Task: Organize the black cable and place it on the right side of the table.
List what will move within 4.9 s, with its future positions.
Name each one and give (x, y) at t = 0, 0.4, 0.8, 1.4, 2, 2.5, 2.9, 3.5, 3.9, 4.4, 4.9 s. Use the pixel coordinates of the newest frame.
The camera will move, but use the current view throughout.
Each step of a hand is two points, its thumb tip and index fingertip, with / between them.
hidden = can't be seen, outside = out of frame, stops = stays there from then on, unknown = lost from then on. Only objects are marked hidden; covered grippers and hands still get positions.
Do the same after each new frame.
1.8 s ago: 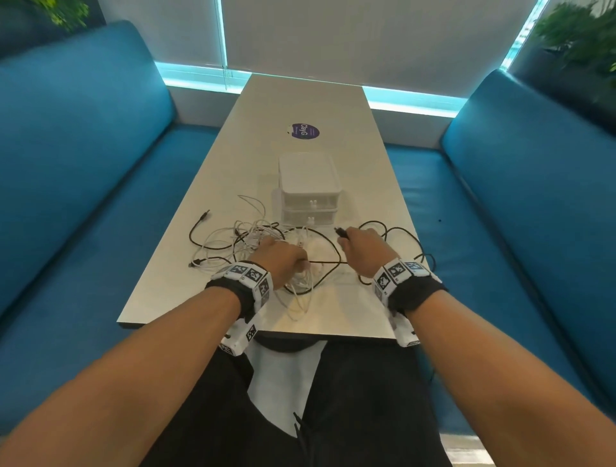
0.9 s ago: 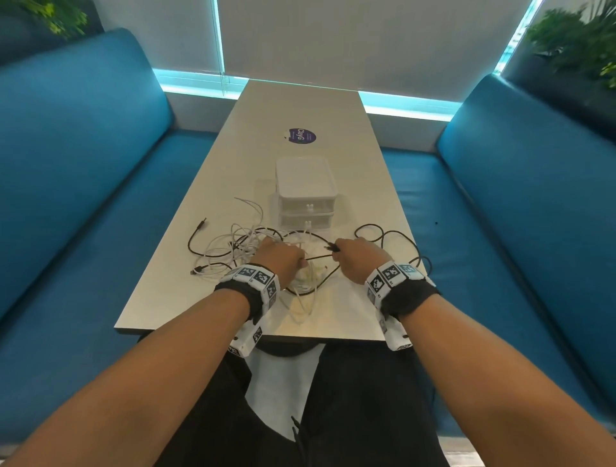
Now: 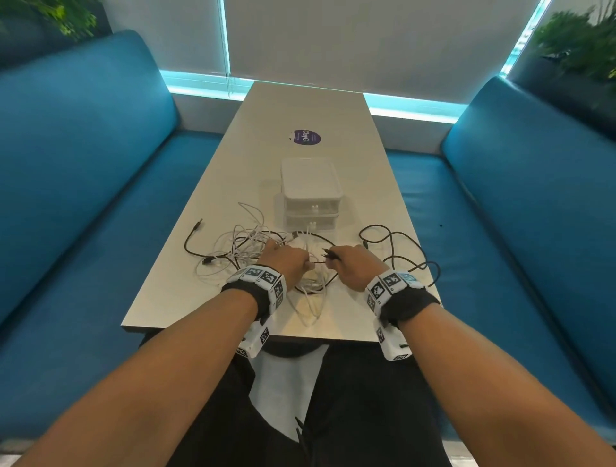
black cables: (383, 250) (373, 246) (385, 254) (386, 252) (377, 247) (391, 257) (387, 254) (394, 254) (392, 257) (405, 254) (400, 256)
left hand: (310, 258)/(300, 272) (302, 259)/(299, 271) (306, 259)/(300, 272) (298, 258)/(299, 270) (290, 260)/(284, 266) (295, 263)/(294, 266) (291, 257)/(286, 267) (296, 258)/(291, 266) (302, 257)/(297, 257) (285, 263)/(283, 269) (301, 256)/(302, 260)
right hand: (329, 259)/(331, 265) (359, 247)/(361, 244) (318, 260)/(318, 265) (340, 250)/(344, 252) (349, 253)/(349, 255) (318, 259)/(312, 255) (331, 257)/(332, 260) (343, 261)/(339, 246) (314, 258)/(317, 260) (397, 272)/(393, 274) (350, 255)/(345, 242)

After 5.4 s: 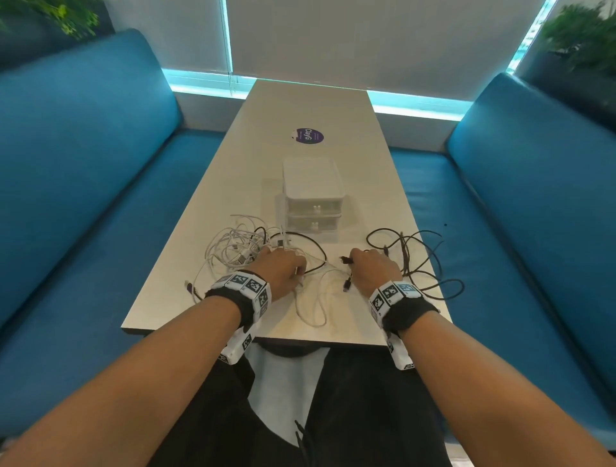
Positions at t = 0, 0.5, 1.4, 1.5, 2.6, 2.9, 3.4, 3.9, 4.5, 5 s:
left hand: (300, 274)/(301, 276) (299, 273)/(300, 276) (316, 257)/(303, 268) (314, 251)/(293, 271) (311, 253)/(297, 266) (311, 268)/(325, 242) (316, 286)/(307, 279) (325, 252)/(310, 256) (319, 264)/(308, 274) (321, 281)/(315, 285)
right hand: (357, 265)/(357, 262) (408, 270)/(406, 266) (355, 259)/(361, 271) (350, 258)/(353, 269) (325, 264)/(335, 273) (327, 262)/(335, 274) (337, 258)/(340, 270) (330, 244)/(324, 260) (358, 250)/(358, 255) (316, 249)/(314, 261)

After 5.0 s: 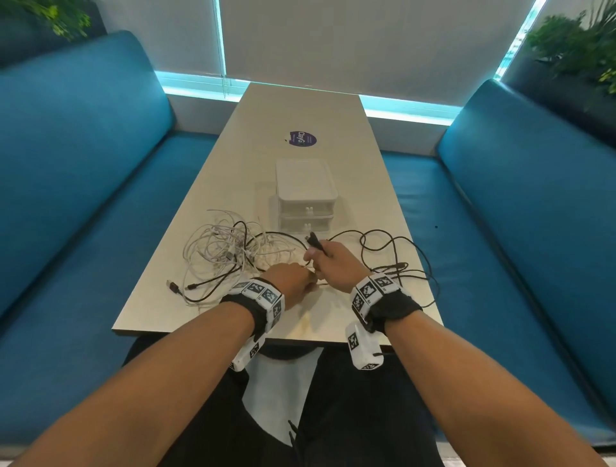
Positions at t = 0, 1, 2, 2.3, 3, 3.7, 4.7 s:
left hand: (314, 282)/(308, 285) (315, 284)/(311, 287) (311, 269)/(305, 271) (303, 261)/(297, 267) (297, 257)/(295, 265) (307, 264)/(306, 271) (304, 258)/(299, 265)
right hand: (309, 249)/(306, 261) (316, 266)/(317, 276) (320, 271)/(322, 280) (357, 263)/(360, 263) (354, 261)/(352, 263) (321, 263)/(324, 264) (334, 258)/(338, 263)

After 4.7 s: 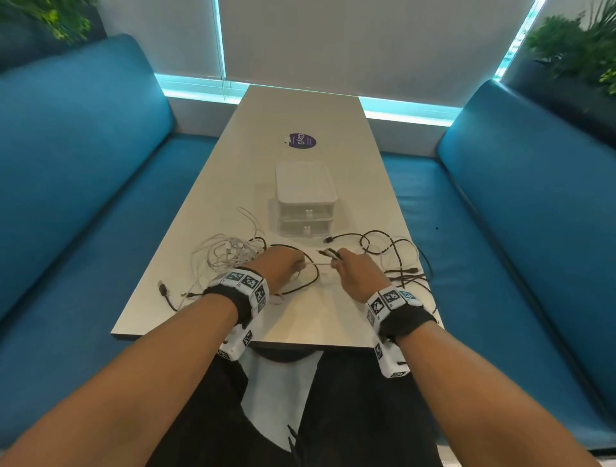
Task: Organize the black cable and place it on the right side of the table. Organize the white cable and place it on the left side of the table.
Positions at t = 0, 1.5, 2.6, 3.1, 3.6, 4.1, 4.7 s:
tangled white cables: (233, 256) (262, 257) (229, 259) (242, 269) (237, 265) (253, 264) (265, 261)
left hand: (303, 260)/(298, 267) (288, 257)/(292, 255) (290, 257)/(297, 254) (239, 246)/(237, 249) (225, 289)/(228, 285) (265, 279)/(258, 272) (284, 284)/(271, 271)
right hand: (334, 261)/(338, 266) (334, 256)/(341, 268) (340, 251)/(345, 262) (310, 261)/(316, 272) (302, 269)/(308, 281) (302, 270)/(307, 280) (284, 285)/(299, 297)

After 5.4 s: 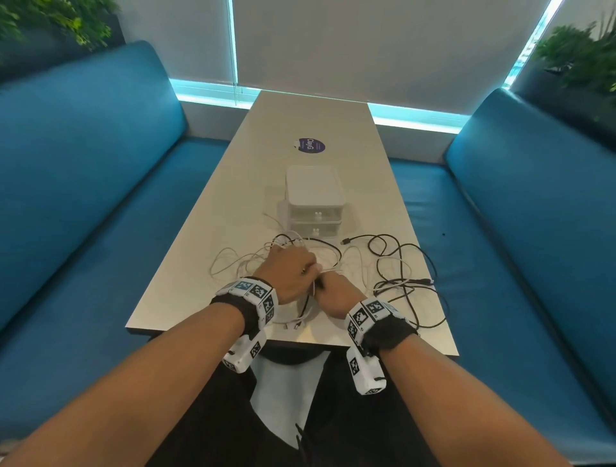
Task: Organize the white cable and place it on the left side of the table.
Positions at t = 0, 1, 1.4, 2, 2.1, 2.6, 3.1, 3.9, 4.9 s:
tangled white cables: (277, 262) (256, 264) (239, 266) stops
left hand: (317, 266)/(311, 274) (268, 273)/(280, 255) (314, 252)/(325, 237) (297, 252)/(299, 254) (302, 247)/(299, 250) (320, 272)/(309, 276) (312, 285)/(305, 291) (308, 274)/(309, 282) (303, 270)/(300, 277)
right hand: (313, 285)/(314, 293) (344, 264)/(349, 269) (336, 265)/(340, 272) (355, 255)/(343, 258) (352, 256)/(340, 259) (346, 251)/(343, 260) (312, 263)/(310, 272) (320, 263)/(318, 272) (332, 266)/(335, 267)

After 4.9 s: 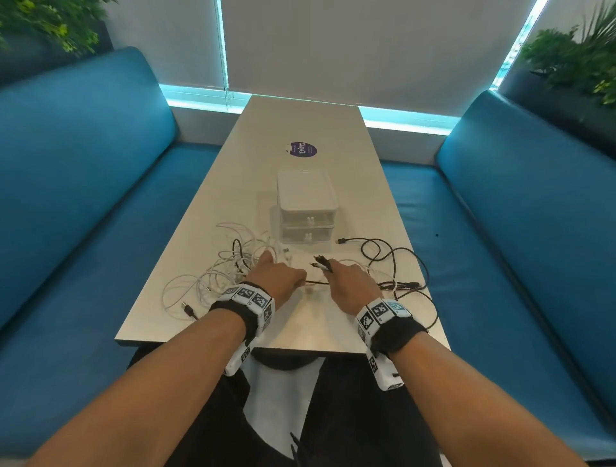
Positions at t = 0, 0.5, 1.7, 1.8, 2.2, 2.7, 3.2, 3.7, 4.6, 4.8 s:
tangled white cables: (227, 273) (223, 274) (224, 277) (223, 277) (220, 275) (224, 277) (217, 278) (215, 279) (220, 272) (223, 274)
left hand: (296, 275)/(293, 282) (297, 278)/(290, 281) (293, 273)/(296, 272) (296, 272)/(294, 270) (285, 272)/(286, 270) (293, 273)/(293, 274) (291, 275)/(290, 270) (291, 272)/(285, 273) (299, 273)/(293, 277) (307, 273)/(300, 278)
right hand: (325, 271)/(328, 272) (324, 279)/(327, 284) (313, 273)/(314, 275) (312, 276)/(314, 277) (358, 268)/(360, 274) (310, 274)/(310, 278) (345, 273)/(347, 277) (315, 272)/(316, 277) (327, 258)/(327, 261) (317, 276)/(314, 282)

